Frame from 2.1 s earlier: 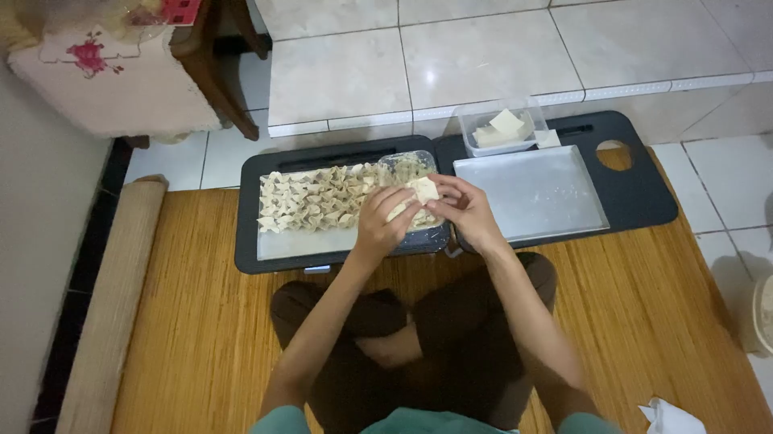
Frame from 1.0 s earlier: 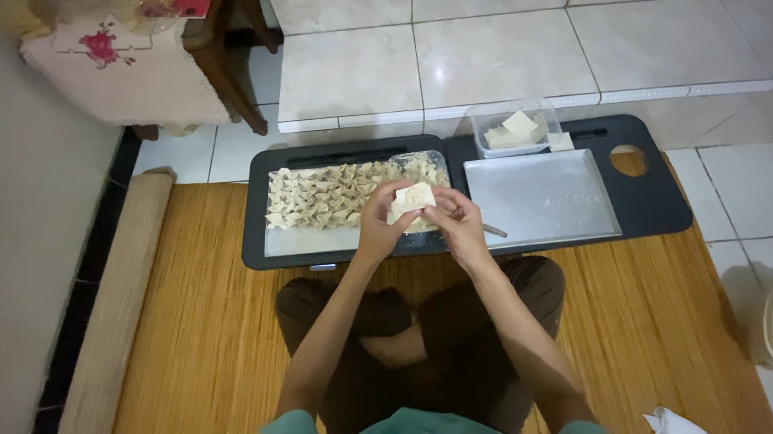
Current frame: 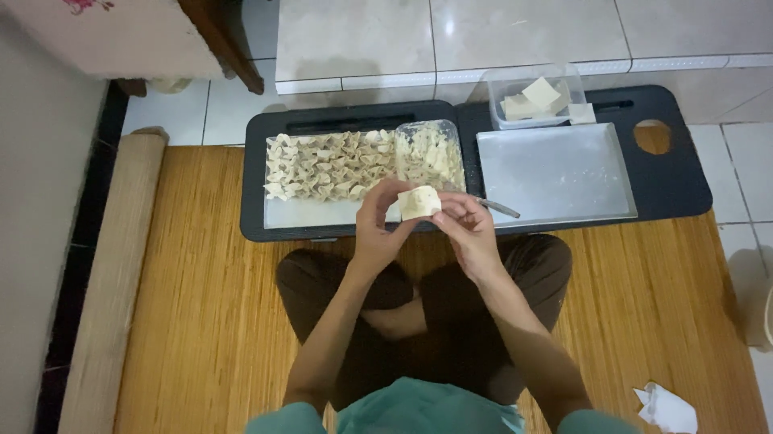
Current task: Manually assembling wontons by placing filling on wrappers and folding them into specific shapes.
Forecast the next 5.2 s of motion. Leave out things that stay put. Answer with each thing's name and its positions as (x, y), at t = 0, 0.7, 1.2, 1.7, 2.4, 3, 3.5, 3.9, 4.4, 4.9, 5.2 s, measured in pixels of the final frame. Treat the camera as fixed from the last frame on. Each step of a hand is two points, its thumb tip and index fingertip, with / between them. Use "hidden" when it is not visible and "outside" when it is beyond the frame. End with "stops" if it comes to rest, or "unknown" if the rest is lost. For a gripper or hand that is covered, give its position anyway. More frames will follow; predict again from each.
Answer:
filled wonton wrapper: (419, 203) (415, 211) (394, 241) (348, 208) (361, 159) (389, 174) (391, 179) (395, 176) (373, 200) (412, 170) (441, 159)
left hand: (425, 213)/(402, 178) (417, 222)/(390, 189) (394, 251)/(366, 222) (351, 218)/(315, 193) (363, 171)/(331, 138) (389, 185)/(364, 153) (391, 190)/(364, 158) (400, 186)/(363, 153) (376, 209)/(342, 181) (414, 178)/(386, 149) (441, 168)/(415, 136)
right hand: (434, 213)/(437, 194) (445, 230)/(447, 204) (586, 262)/(583, 240) unknown

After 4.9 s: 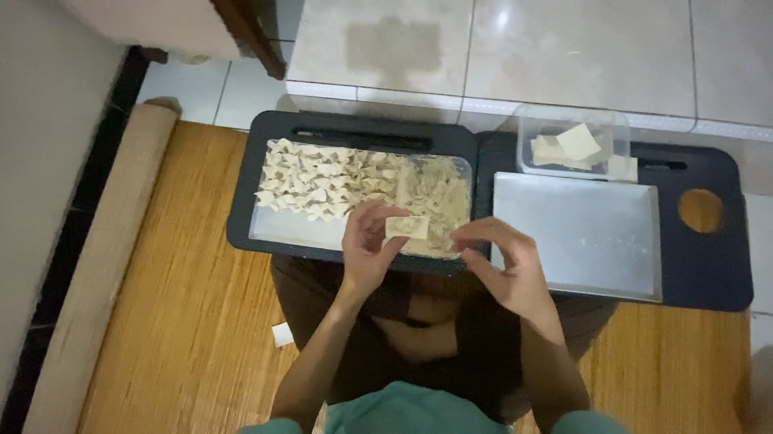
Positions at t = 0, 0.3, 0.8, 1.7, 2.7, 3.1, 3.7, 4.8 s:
filled wonton wrapper: (407, 227) (442, 219) (438, 221) (439, 230) (447, 237) (446, 246) (454, 248) (437, 237)
left hand: (409, 235)/(383, 199) (441, 228)/(418, 189) (444, 230)/(415, 195) (445, 237)/(418, 200) (437, 245)/(424, 202) (446, 252)/(441, 224) (457, 253)/(429, 220) (432, 243)/(409, 212)
right hand: (460, 252)/(450, 233) (482, 236)/(477, 217) (453, 233)/(459, 209) (454, 242)/(453, 226) (459, 234)/(462, 219) (456, 238)/(457, 228) (466, 245)/(463, 243) (444, 238)/(447, 229)

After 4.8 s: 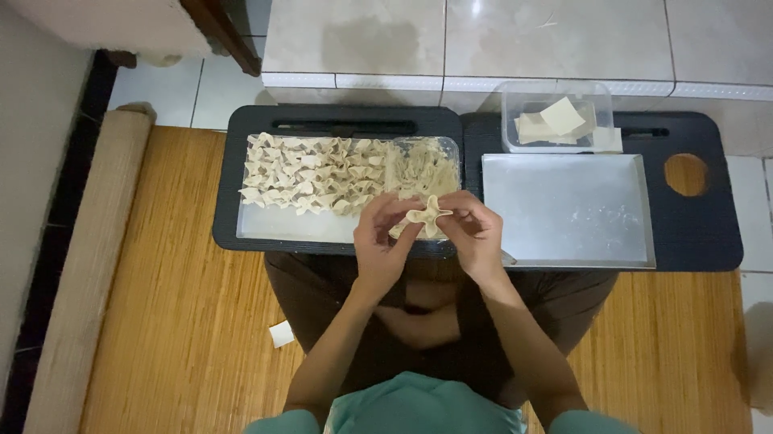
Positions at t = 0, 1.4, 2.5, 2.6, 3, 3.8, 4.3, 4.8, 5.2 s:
filled wonton wrapper: (428, 216) (288, 219) (373, 204) stops
left hand: (423, 221)/(397, 191) (286, 225)/(267, 206) (365, 215)/(374, 193) (368, 214)/(377, 192) (363, 216)/(371, 192) (369, 207)/(369, 204) (371, 200)/(368, 191) (354, 203)/(357, 198) (356, 205)/(357, 198)
right hand: (435, 216)/(437, 207) (439, 204)/(434, 188) (411, 239)/(413, 232) (412, 237)/(415, 233) (420, 235)/(423, 234) (426, 247)/(424, 237) stops

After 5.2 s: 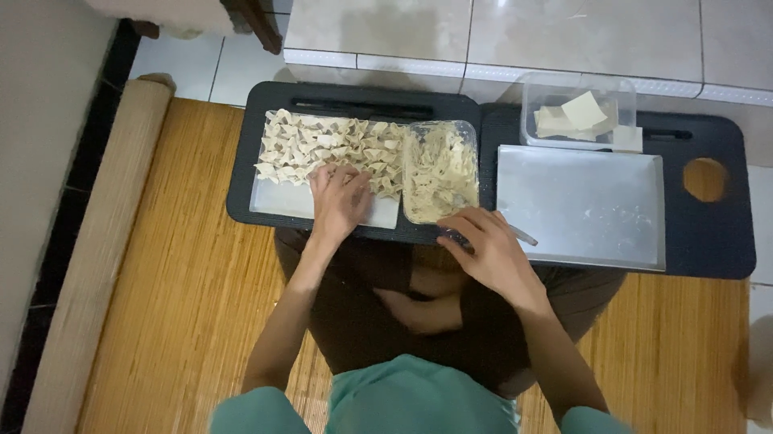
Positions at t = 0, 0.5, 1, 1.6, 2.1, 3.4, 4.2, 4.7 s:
square wonton wrapper: (583, 111) (583, 111) (585, 110) (596, 102) (489, 177) (458, 182) (440, 193) (422, 184)
left hand: (369, 188)/(370, 181) (364, 186)/(364, 184) (370, 189)/(374, 174) (380, 197)/(382, 181) (465, 195)/(462, 170) (442, 184)/(450, 169) (434, 188)/(439, 182) (412, 170)/(427, 162)
right hand: (440, 236)/(440, 225) (527, 203)/(527, 194) (571, 131)/(589, 118) (617, 107)/(607, 114) (511, 166)/(508, 164) (479, 187)/(470, 184) (464, 200)/(456, 190) (479, 201)/(474, 180)

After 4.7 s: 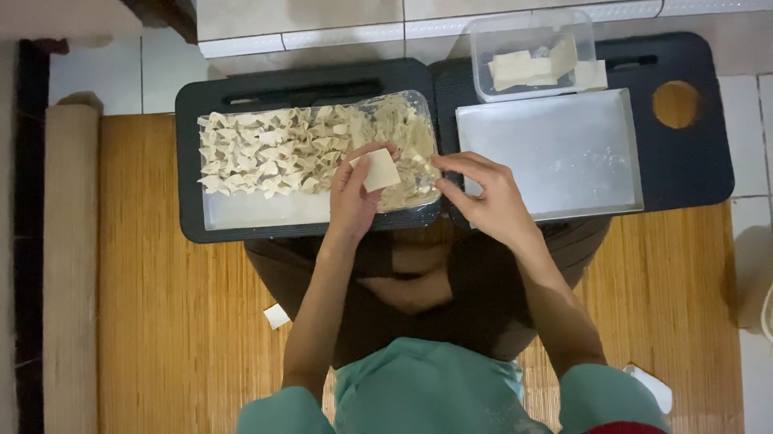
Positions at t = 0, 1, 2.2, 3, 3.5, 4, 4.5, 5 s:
square wonton wrapper: (378, 170) (370, 167) (347, 177) (357, 187) stops
metal fork: (456, 194) (448, 189) (441, 172) (425, 156) (426, 163) (425, 171) (453, 166) (437, 175)
left hand: (365, 156)/(379, 144) (353, 153)/(361, 130) (328, 168)/(332, 143) (348, 181)/(337, 154) stops
right hand: (438, 179)/(428, 159) (435, 201)/(430, 170) (453, 182)/(441, 174) (449, 166)/(447, 166) (442, 174)/(444, 176) (441, 183)/(448, 187) (472, 167)/(488, 177) (452, 179)/(465, 184)

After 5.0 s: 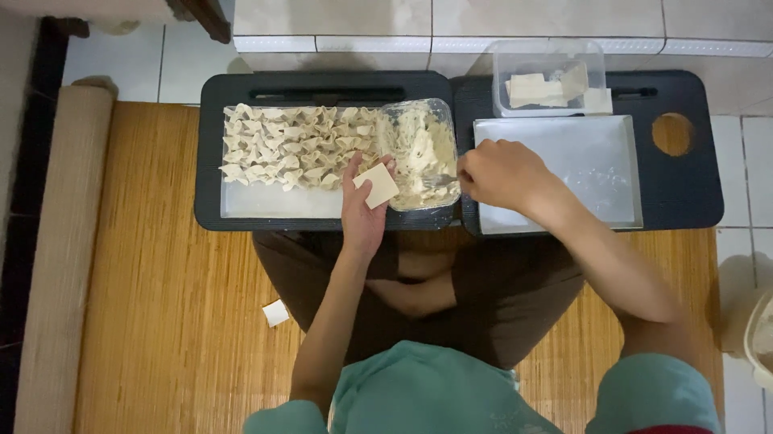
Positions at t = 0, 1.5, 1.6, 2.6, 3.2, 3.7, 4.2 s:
square wonton wrapper: (377, 186) (374, 187) (373, 188) (368, 192) (369, 192) (372, 186) (398, 173)
metal fork: (457, 178) (439, 170) (441, 165) (437, 173) (442, 175) (456, 163) (437, 183)
left hand: (368, 181)/(359, 155) (362, 184)/(352, 158) (362, 184)/(351, 158) (358, 188)/(346, 161) (355, 186)/(345, 160) (361, 184)/(352, 155) (380, 167)/(385, 143)
right hand: (471, 184)/(481, 189) (446, 175)/(439, 172) (447, 170)/(439, 168) (441, 176)/(436, 175) (448, 177)/(439, 177) (469, 174)/(458, 167) (457, 192)/(445, 183)

